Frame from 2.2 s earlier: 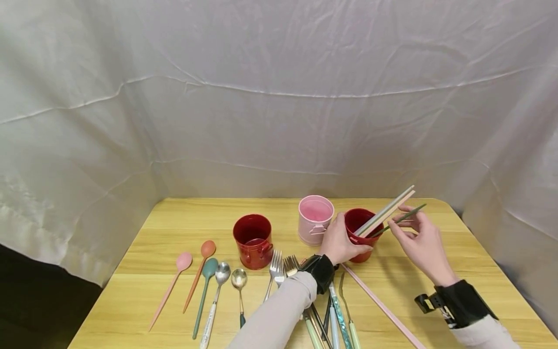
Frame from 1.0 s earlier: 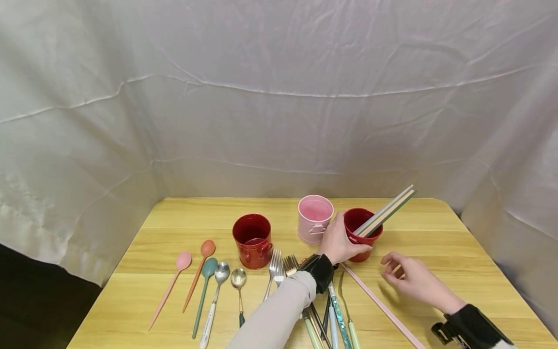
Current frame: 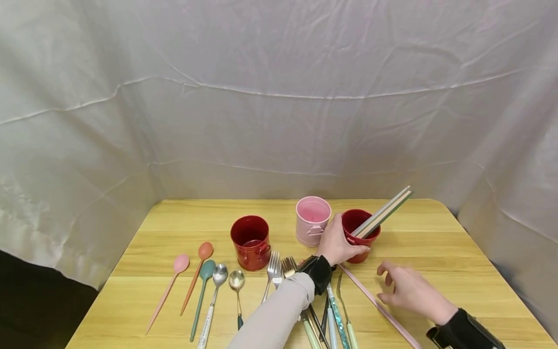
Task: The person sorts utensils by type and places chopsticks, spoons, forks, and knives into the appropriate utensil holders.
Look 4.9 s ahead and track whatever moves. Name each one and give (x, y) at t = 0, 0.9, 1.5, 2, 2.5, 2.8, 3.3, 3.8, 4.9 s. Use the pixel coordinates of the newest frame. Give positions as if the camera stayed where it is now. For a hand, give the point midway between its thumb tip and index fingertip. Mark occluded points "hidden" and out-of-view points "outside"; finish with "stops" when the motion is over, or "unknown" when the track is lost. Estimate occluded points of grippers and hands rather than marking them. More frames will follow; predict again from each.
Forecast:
pink chopstick: (381, 308) (380, 302) (385, 303) (392, 304) (403, 300) (407, 296) (415, 292) (401, 265) (431, 191)
right hand: (379, 288) (384, 305) (387, 304) (393, 306) (402, 305) (405, 300) (414, 296) (401, 272) (410, 200)

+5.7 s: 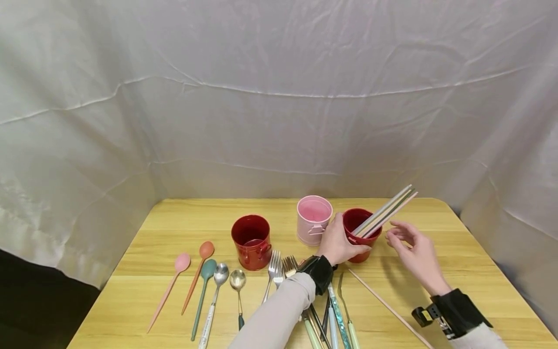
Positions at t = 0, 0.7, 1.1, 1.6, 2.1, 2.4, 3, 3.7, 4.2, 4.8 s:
pink chopstick: (391, 309) (391, 309) (391, 309) (391, 309) (389, 307) (392, 303) (398, 302) (407, 300) (408, 288) (400, 240)
right hand: (390, 229) (386, 260) (382, 273) (383, 295) (389, 304) (391, 302) (394, 301) (400, 300) (400, 279) (397, 235)

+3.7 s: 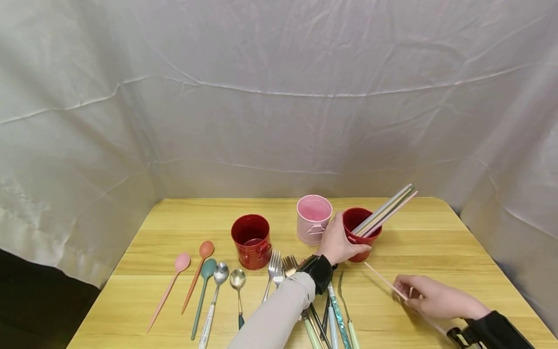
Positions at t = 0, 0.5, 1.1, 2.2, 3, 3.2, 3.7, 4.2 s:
pink chopstick: (407, 300) (408, 287) (399, 239) (401, 198) (379, 204) stops
right hand: (400, 299) (399, 278) (397, 235) (399, 199) (389, 236) (388, 238) (374, 238) (339, 238)

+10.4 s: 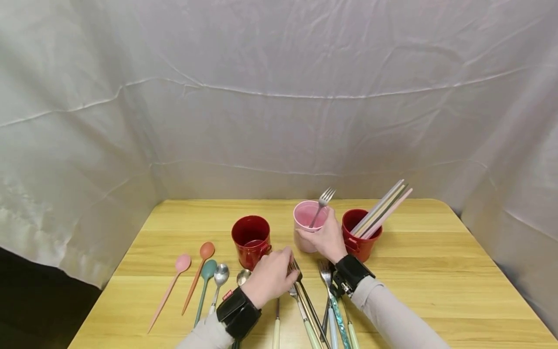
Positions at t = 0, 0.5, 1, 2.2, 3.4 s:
cream-handled fork: (277, 310) (277, 310) (278, 310) (270, 294) (273, 279)
left hand: (296, 267) (289, 282) (282, 287) (269, 289) (284, 262)

